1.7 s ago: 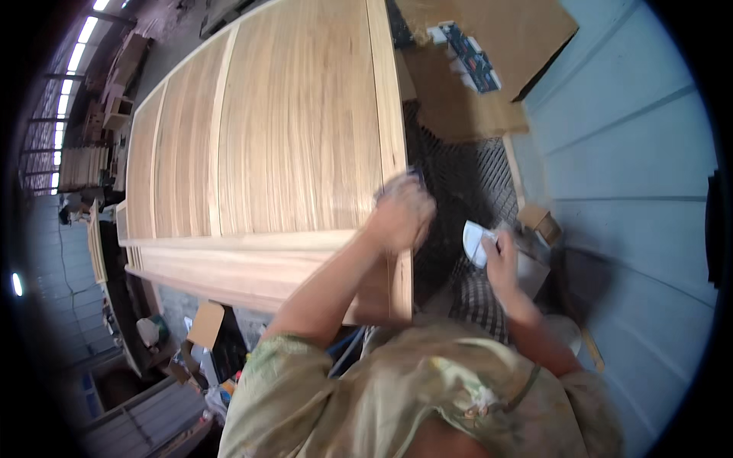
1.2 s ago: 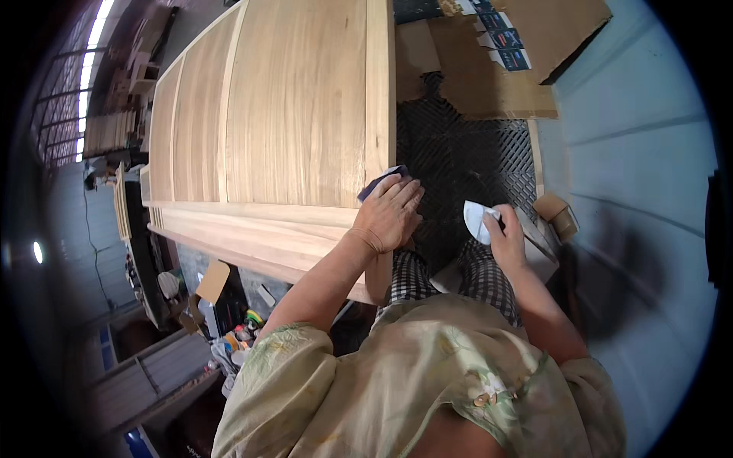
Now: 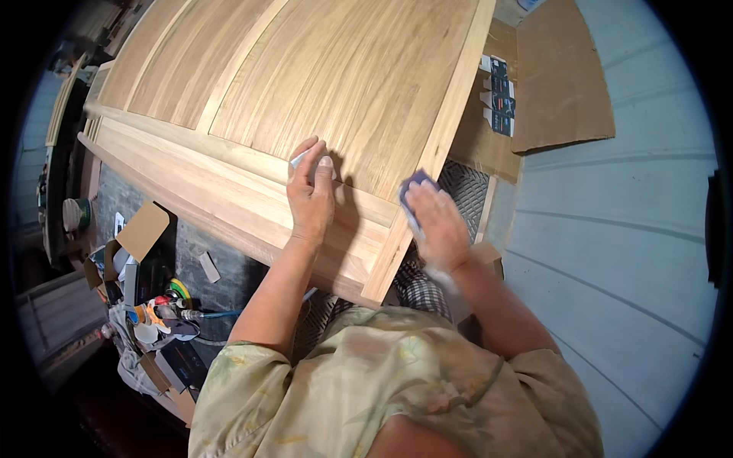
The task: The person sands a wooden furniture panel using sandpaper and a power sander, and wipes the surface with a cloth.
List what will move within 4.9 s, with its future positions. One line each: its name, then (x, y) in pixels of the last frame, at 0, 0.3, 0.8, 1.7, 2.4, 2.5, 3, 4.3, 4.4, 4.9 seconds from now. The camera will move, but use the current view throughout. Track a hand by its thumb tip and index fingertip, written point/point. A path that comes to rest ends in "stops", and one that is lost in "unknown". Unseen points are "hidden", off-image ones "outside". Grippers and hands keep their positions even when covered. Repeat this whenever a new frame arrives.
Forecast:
purple sanding pad with pale blue sandpaper disc: (418, 195) (419, 182) (428, 172) (460, 91) (437, 147) (418, 201) (415, 186) (249, 150) (255, 146) (255, 147)
folded white sandpaper piece: (307, 163) (296, 142) (305, 136) (323, 97) (187, 243) (202, 254) (195, 262) (190, 257) stops
left hand: (326, 160)/(323, 144) (307, 137)/(307, 120) (310, 135)/(307, 120) (343, 94)/(334, 86) (188, 231)/(182, 221) (197, 250)/(190, 243) (196, 257)/(176, 257) (243, 155)/(233, 133) (245, 152)/(234, 130) (251, 115)/(245, 100)
right hand: (422, 220)/(416, 188) (410, 199)/(411, 169) (410, 206)/(423, 168) (452, 112)/(460, 87) (436, 153)/(453, 126) (412, 217)/(426, 182) (403, 208)/(415, 173) (272, 184)/(264, 150) (273, 179)/(267, 147) (268, 179)/(264, 148)

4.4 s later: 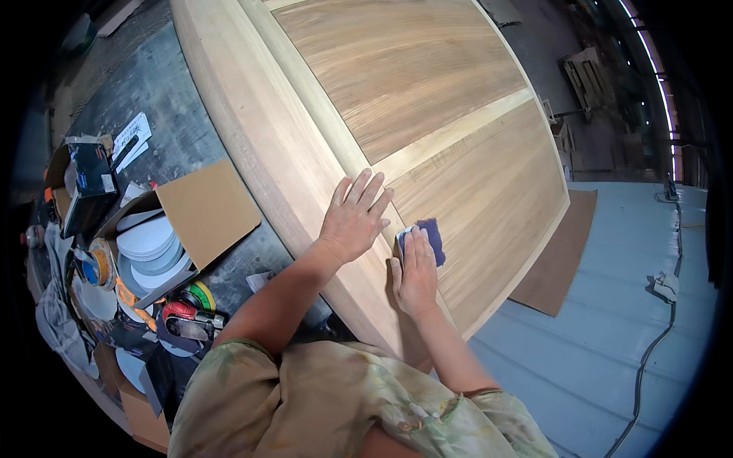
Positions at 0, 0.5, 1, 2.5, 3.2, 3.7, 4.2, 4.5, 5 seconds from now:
purple sanding pad with pale blue sandpaper disc: (421, 244) (420, 246) (437, 170) (473, 151) (486, 306) (516, 266) (512, 269) (533, 240) (556, 205)
left hand: (386, 221)/(388, 191) (412, 194)/(411, 169) (368, 150)/(373, 132) (354, 155)/(358, 138) (354, 141)/(351, 122) (462, 244)/(465, 223) (458, 244)/(461, 225) (454, 244)/(459, 225) (468, 233)/(469, 209)
right hand: (391, 263)/(409, 236) (389, 260)/(406, 235) (406, 182)/(418, 162) (445, 150)/(457, 141) (470, 307)/(483, 295) (502, 270)/(510, 260) (501, 280)/(506, 270) (525, 245)/(530, 236) (544, 209)/(548, 203)

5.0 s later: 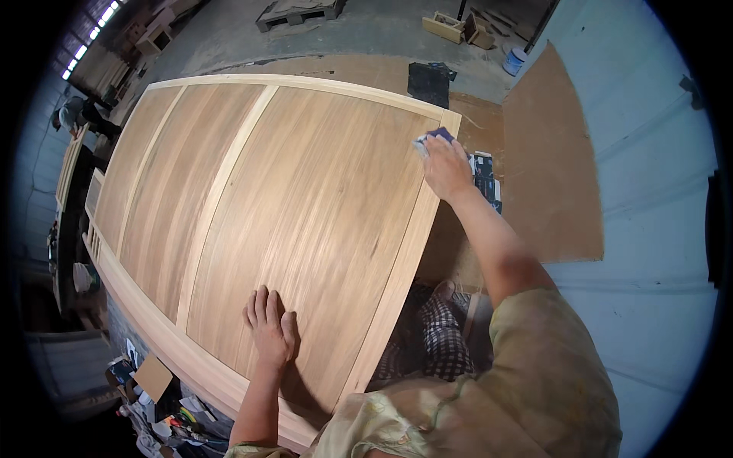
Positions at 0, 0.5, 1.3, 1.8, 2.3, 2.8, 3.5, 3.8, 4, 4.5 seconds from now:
purple sanding pad with pale blue sandpaper disc: (435, 144) (427, 179) (445, 118) (421, 187) (371, 317) (356, 375) (353, 373) (391, 247) (373, 309) (410, 193)
left hand: (289, 314)/(271, 293) (341, 204)/(323, 179) (339, 198)/(322, 174) (334, 202)/(317, 177) (328, 271)/(322, 246) (326, 278)/(320, 255) (327, 281)/(319, 256) (334, 272)/(324, 247) (348, 212)/(332, 187) (354, 184)/(339, 160)
right hand: (418, 170)/(420, 154) (408, 206)/(415, 181) (439, 132)/(442, 117) (410, 212)/(414, 186) (357, 346)/(356, 326) (343, 399)/(349, 371) (348, 349)/(385, 324) (397, 238)/(421, 227) (380, 281)/(407, 260) (424, 168)/(423, 164)

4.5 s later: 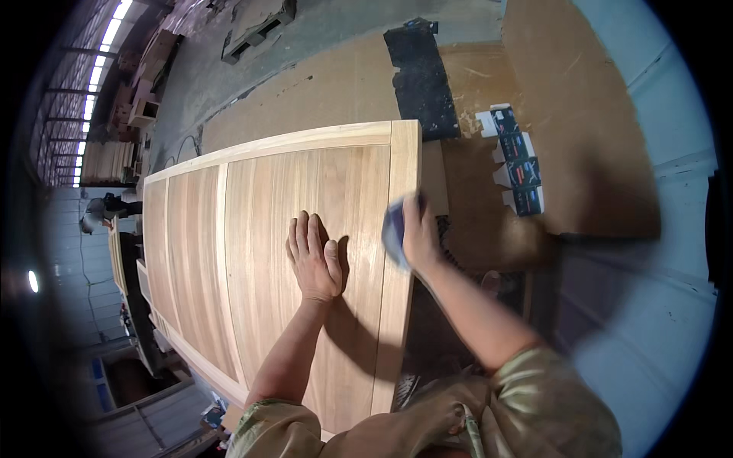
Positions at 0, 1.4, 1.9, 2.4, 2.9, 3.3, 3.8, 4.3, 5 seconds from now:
purple sanding pad with pale blue sandpaper disc: (400, 229) (407, 119) (434, 127) (312, 153) (281, 165) (331, 149) (325, 153) (282, 161) (211, 168)
left hand: (331, 243)/(311, 218) (333, 241)/(313, 218) (352, 243)/(328, 221) (303, 211)/(282, 207) unknown
right hand: (407, 194)/(410, 183) (389, 84)/(401, 90) (380, 121)/(402, 144) (294, 147)/(310, 150) (264, 158)/(281, 159) (305, 150)/(320, 150) (294, 157)/(313, 154) (255, 166)/(257, 159) (202, 171)/(202, 160)

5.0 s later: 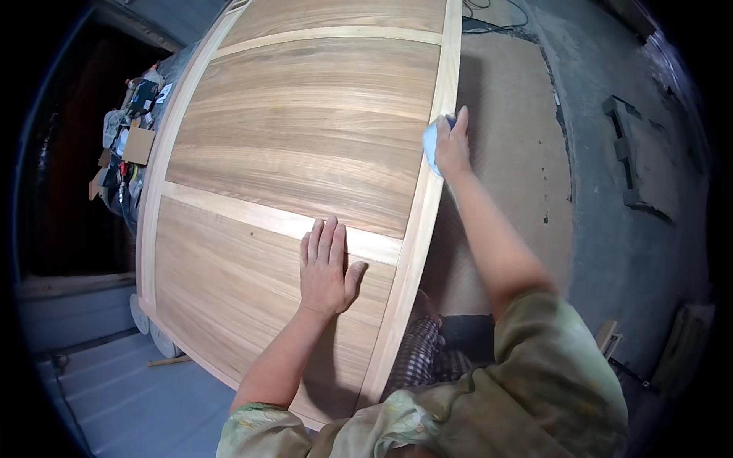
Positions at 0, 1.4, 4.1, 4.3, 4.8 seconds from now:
purple sanding pad with pale blue sandpaper disc: (439, 144) (332, 230) (184, 177) (256, 197) (344, 204)
left hand: (360, 262)/(337, 226) (289, 260)/(268, 259) (282, 298)/(264, 298) (279, 306)/(257, 304) (281, 287)/(262, 293)
right hand: (435, 130)/(459, 119) (342, 262)/(321, 244) (178, 216)/(166, 205) (247, 232)/(224, 220) (337, 255)/(311, 244)

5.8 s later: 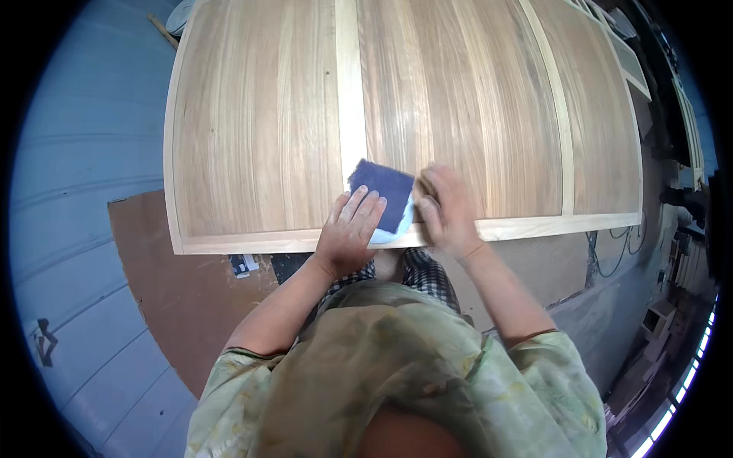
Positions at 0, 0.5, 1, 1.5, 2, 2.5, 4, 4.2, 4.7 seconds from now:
purple sanding pad with pale blue sandpaper disc: (381, 199) (389, 233) (351, 238) (264, 242) (196, 245) (217, 251) (493, 229) (545, 221) (537, 226)
left hand: (378, 247)/(381, 202) (395, 262)/(405, 230) (392, 254)/(368, 231) (276, 233)/(269, 233) (193, 237)/(190, 237) (220, 242)/(222, 240) (500, 216)/(502, 220) (553, 213)/(553, 217) (542, 213)/(540, 215)
right hand: (424, 201)/(429, 173) (547, 187)/(560, 174) (552, 187)/(565, 173) (389, 144)/(387, 115) (394, 146)/(393, 116) (384, 150)/(380, 121) (537, 115)/(536, 91) (538, 132)/(531, 107) (576, 131)/(569, 111)

